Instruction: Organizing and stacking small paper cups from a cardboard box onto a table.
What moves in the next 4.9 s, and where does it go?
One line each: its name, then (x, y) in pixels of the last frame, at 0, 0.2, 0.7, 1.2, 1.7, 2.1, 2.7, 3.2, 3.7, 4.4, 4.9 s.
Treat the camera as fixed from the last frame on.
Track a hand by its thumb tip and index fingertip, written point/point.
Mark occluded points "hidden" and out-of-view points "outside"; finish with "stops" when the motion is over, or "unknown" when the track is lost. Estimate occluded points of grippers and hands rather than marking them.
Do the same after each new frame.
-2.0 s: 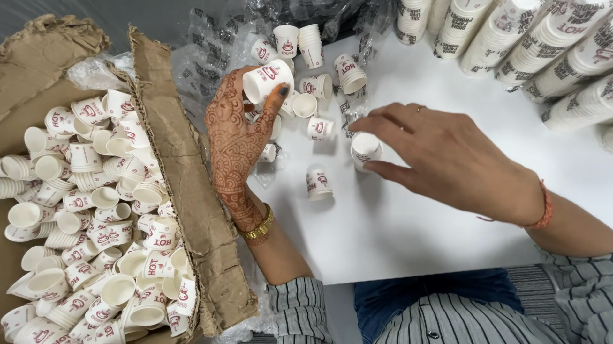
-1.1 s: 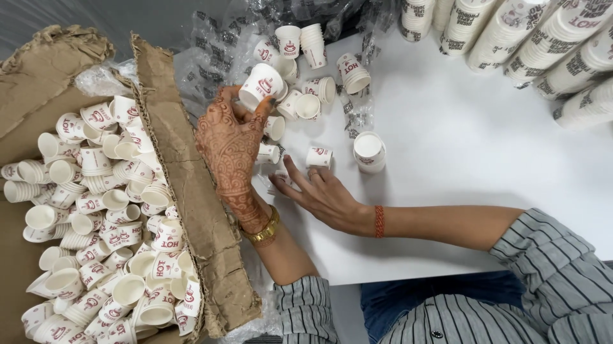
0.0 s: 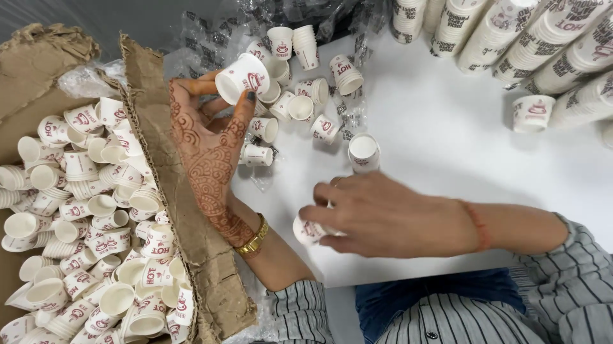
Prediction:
white paper cup with red print: (242, 78) (259, 93) (318, 121) (374, 145) (377, 138) (358, 137) (347, 141) (349, 143) (410, 156) hidden hidden
tall stack of paper cups: (364, 153) (364, 153) (364, 153) (364, 153) (364, 153) (431, 172) (414, 179) (400, 168) hidden hidden (387, 159)
white paper cup with red print: (312, 227) (356, 154) hidden hidden hidden hidden hidden hidden hidden hidden hidden
white paper cup with red print: (532, 113) (532, 113) (532, 113) (532, 113) (532, 113) (532, 113) (532, 113) (532, 113) (532, 113) (483, 89) (405, 55)
left hand: (247, 94)/(217, 89) (261, 104)/(232, 94) (323, 136)/(308, 104) (378, 155)/(362, 122) (381, 148)/(363, 117) (361, 147)/(347, 118) (352, 152)/(338, 121) (353, 153)/(339, 118) (411, 173)/(415, 139) (405, 170)/(421, 131) (350, 172)/(368, 110)
right hand: (327, 240)/(315, 214) (369, 181)/(344, 154) (388, 159)/(373, 118) (540, 99)/(565, 61) (407, 198)/(401, 146) (405, 211)/(434, 135) (451, 188)/(391, 156) (413, 195)/(387, 144) (516, 143)/(538, 108) (471, 108)/(479, 91) (416, 114)/(398, 79)

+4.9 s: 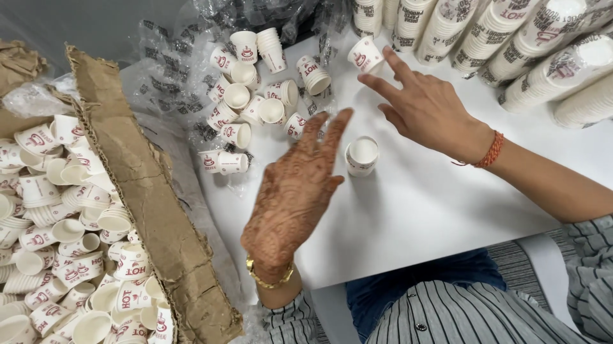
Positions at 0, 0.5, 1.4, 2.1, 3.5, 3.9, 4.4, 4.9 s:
tall stack of paper cups: (361, 157) (361, 157) (361, 157) (361, 157) (339, 162) (325, 156) (333, 165) (335, 191)
clear plastic sleeve: (323, 100) (321, 113) (313, 32) (352, 107) (341, 178) (323, 176) (331, 180) (332, 198)
white paper cup with red print: (366, 54) (369, 69) stops
left hand: (323, 174)/(334, 111) (323, 137)/(303, 104) (310, 87)/(292, 77) (336, 167)/(340, 161) (310, 161)/(301, 145) (290, 142)/(264, 125) (301, 138)/(290, 119) (334, 162)/(313, 140)
right hand: (383, 111)/(362, 79) (323, 131)/(328, 95) (339, 75)/(342, 56) (377, 155)/(379, 152) (362, 142)/(355, 120) (350, 130)/(339, 96) (360, 143)/(338, 149) (373, 161)/(343, 167)

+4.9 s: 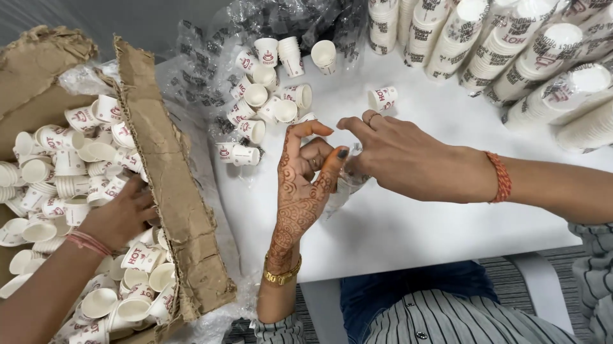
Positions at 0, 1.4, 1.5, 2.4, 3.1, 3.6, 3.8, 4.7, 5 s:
tall stack of paper cups: (345, 183) (327, 139) (329, 152) outside outside (360, 8) (360, 2) (344, 14) (344, 14)
clear plastic sleeve: (342, 189) (325, 139) (327, 152) outside outside (360, 9) (360, 3) (344, 14) (344, 14)
white paper cup with red print: (383, 97) (383, 97) (383, 97) (383, 97) (383, 97) (383, 97) (383, 97) (372, 103) (351, 146)
white paper cup with red print: (332, 66) (332, 66) (332, 66) (332, 66) (332, 66) (332, 66) (332, 66) (332, 66) (326, 81)
left hand: (346, 155)/(329, 134) (342, 195)/(337, 172) (341, 191)/(331, 169) (311, 43)/(307, 25) (346, 14)/outside (332, 11)/outside (338, 18)/outside (329, 99)/(322, 73) (329, 97)/(317, 67)
right hand: (383, 160)/(355, 164) (359, 192)/(330, 176) (372, 193)/(345, 174) outside outside (365, 7)/outside outside (372, 120)/(377, 88) (353, 162)/(345, 137)

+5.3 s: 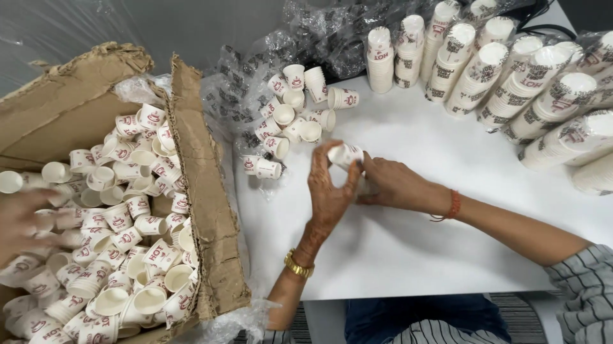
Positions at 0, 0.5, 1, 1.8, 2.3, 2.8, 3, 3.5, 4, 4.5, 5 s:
white paper cup with red print: (366, 188) (352, 203) (352, 203) (352, 203) (352, 203) (352, 203) (352, 203) (352, 203) (352, 203) (352, 203) (368, 200)
white paper cup with red print: (346, 156) (358, 186) hidden hidden hidden hidden hidden hidden hidden hidden hidden
short stack of paper cups: (343, 97) (335, 94) (351, 127) (383, 110) (375, 117) (368, 123) (368, 132) (361, 161) (360, 180) (360, 198) hidden
white paper cup with red print: (309, 131) (309, 131) (309, 131) (299, 133) (332, 145) (316, 152) (300, 136) (303, 145) (313, 147) (304, 145) (368, 198)
white paper cup with red print: hidden hidden hidden hidden hidden hidden hidden hidden (324, 144) (352, 153) (352, 153)
left hand: (355, 161)/(339, 140) (380, 202)/(360, 177) (332, 150)/(314, 134) (303, 148)/(282, 144) (324, 159)/(311, 148) (323, 156)/(306, 142) (309, 155)/(289, 146) (283, 151)/(295, 148) (312, 155)/(282, 134) (290, 153)/(291, 146) (374, 215)/(370, 185)
right hand: (359, 203)/(364, 166) (337, 111)/(339, 81) (342, 145)/(344, 117) (368, 137)/(368, 110) (347, 187)/(345, 150) (354, 147)/(359, 119) (356, 157)/(358, 126) (356, 182)/(354, 148) (359, 199)/(349, 166) (362, 217)/(349, 188) (370, 160)/(364, 132)

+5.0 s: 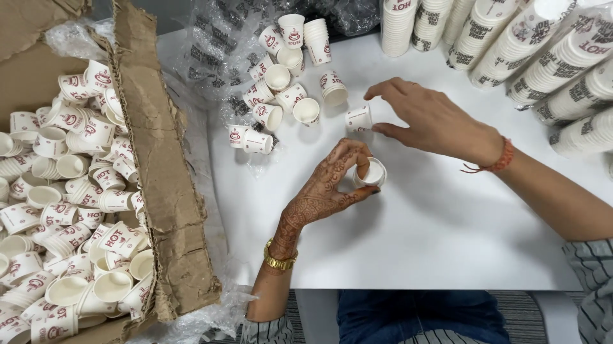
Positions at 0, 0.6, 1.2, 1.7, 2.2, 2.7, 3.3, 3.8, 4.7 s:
white paper cup with red print: (370, 175) (363, 146) (362, 143) (355, 145) stops
white paper cup with red print: (359, 118) (371, 98) (362, 138) hidden hidden hidden hidden hidden hidden
short stack of paper cups: (332, 88) (332, 88) (332, 88) (334, 88) (336, 88) (348, 113) hidden hidden hidden
white paper cup with red print: hidden hidden hidden hidden hidden (328, 82) (318, 73) (344, 50) (339, 49)
white paper cup with red print: (258, 142) (258, 142) (258, 142) (258, 142) (258, 142) (258, 142) (258, 142) (278, 142) (325, 142)
left hand: (375, 192)/(373, 158) (373, 162)/(352, 118) (368, 162)/(336, 104) (325, 134)/(323, 122) (313, 131)/(308, 120) (318, 130)/(302, 110) (304, 129)/(293, 109) (270, 146)/(258, 114) (346, 155)/(316, 131)
right hand: (375, 129)/(371, 97) (366, 117)/(368, 82) (370, 163)/(360, 134) (321, 90)/(317, 75) (342, 90)/(348, 69) (350, 118)/(346, 89) (333, 100)/(315, 67) (335, 72)/(348, 38) (339, 68)/(345, 24)

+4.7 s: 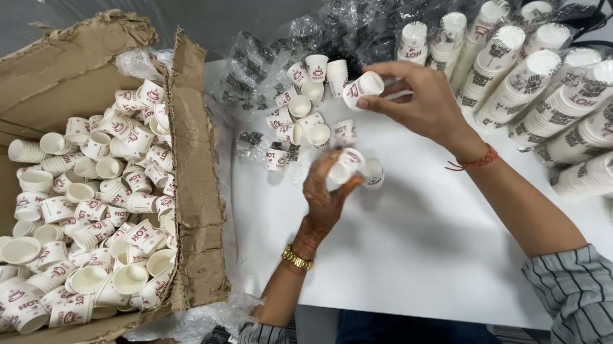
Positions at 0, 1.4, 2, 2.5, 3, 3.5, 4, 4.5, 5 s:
white paper cup with red print: (371, 175) (356, 163) (351, 165) (355, 169) stops
white paper cup with red print: (363, 90) (361, 136) hidden hidden hidden hidden hidden hidden hidden
white paper cup with red print: (345, 167) (355, 155) hidden hidden hidden hidden hidden hidden hidden
short stack of paper cups: (337, 76) (337, 76) (335, 75) (350, 85) (358, 93) (358, 153) hidden hidden hidden
white paper cup with red print: hidden hidden hidden hidden hidden (362, 111) (362, 111) (354, 120) (350, 166)
left hand: (363, 180)/(338, 156) (374, 169)/(356, 152) (380, 176)/(344, 139) (376, 173)/(339, 139) (314, 148)/(326, 133) (316, 150)/(332, 138) (309, 153)/(335, 139) (315, 162)/(302, 144) (302, 163)/(267, 151)
right hand: (362, 105)/(370, 71) (349, 155)/(345, 129) (331, 95)/(346, 52) (362, 91)/(366, 71) (365, 98)/(370, 82) (357, 158)/(348, 146) (339, 158)/(338, 146) (347, 121)/(358, 113) (347, 167)/(346, 125)

